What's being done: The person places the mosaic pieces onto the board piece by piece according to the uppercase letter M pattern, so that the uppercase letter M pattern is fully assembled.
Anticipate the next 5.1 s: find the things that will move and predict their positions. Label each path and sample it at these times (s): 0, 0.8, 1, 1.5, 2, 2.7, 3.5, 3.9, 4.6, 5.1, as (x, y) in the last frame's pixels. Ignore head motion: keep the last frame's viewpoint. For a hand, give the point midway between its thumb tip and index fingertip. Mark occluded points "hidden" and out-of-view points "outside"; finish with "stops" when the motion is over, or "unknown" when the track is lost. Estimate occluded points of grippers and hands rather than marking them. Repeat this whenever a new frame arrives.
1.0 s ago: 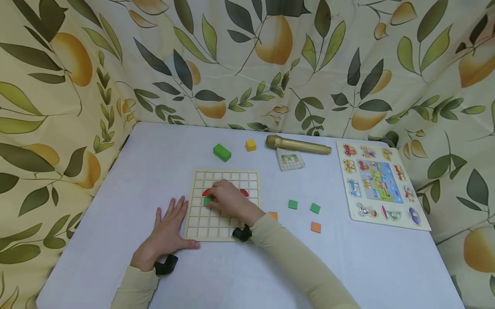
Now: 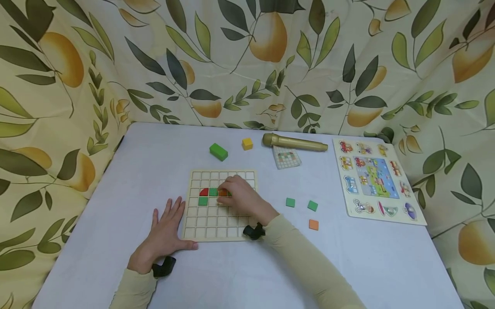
green square mosaic tile: (291, 203) (291, 203) (291, 203) (290, 202) (288, 199) (267, 191) (241, 192) (230, 194) (223, 200) (222, 201)
right hand: (227, 196) (284, 195) (290, 198) (298, 204) (296, 200) (276, 192) (249, 193) (239, 196) (231, 200) (231, 202)

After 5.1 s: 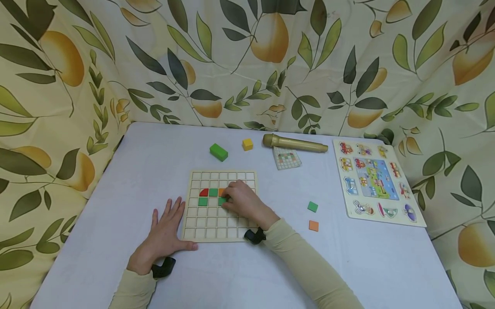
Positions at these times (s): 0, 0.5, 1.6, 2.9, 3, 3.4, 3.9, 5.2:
green square mosaic tile: (312, 207) (312, 207) (312, 207) (308, 203) (306, 201) (292, 196) (272, 194) (242, 201)
right hand: (231, 202) (239, 200) (309, 204) (316, 204) (314, 202) (300, 196) (281, 195) (251, 201)

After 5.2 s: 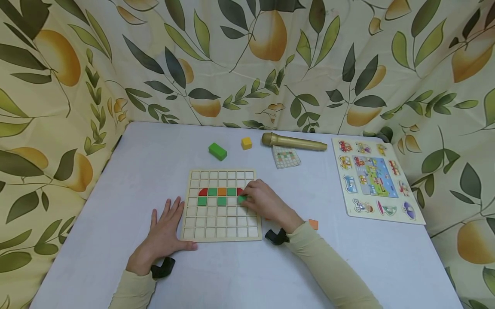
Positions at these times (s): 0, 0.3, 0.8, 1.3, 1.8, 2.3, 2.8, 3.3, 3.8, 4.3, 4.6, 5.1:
orange square mosaic tile: (270, 215) (270, 215) (270, 215) (270, 215) (270, 214) (269, 213) (259, 201) (233, 201) (213, 207) (203, 210) stops
right hand: (250, 200) (249, 201) (253, 199) (272, 203) (279, 214) (278, 214) (269, 202) (243, 201) (222, 208) (212, 211) stops

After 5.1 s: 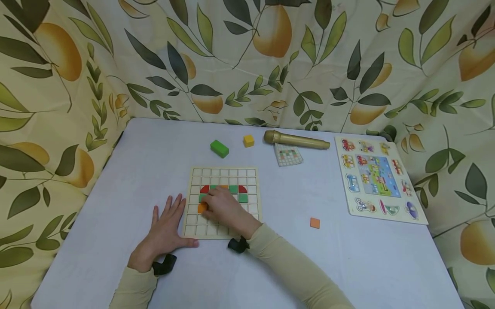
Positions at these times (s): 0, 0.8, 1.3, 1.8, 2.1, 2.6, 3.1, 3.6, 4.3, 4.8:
orange square mosaic tile: (315, 222) (315, 222) (315, 222) (315, 222) (315, 222) (315, 222) (300, 213) (267, 204) (245, 207) (244, 208)
right hand: (211, 208) (247, 203) (282, 203) (310, 213) (317, 220) (323, 223) (307, 214) (275, 206) (253, 207) (251, 209)

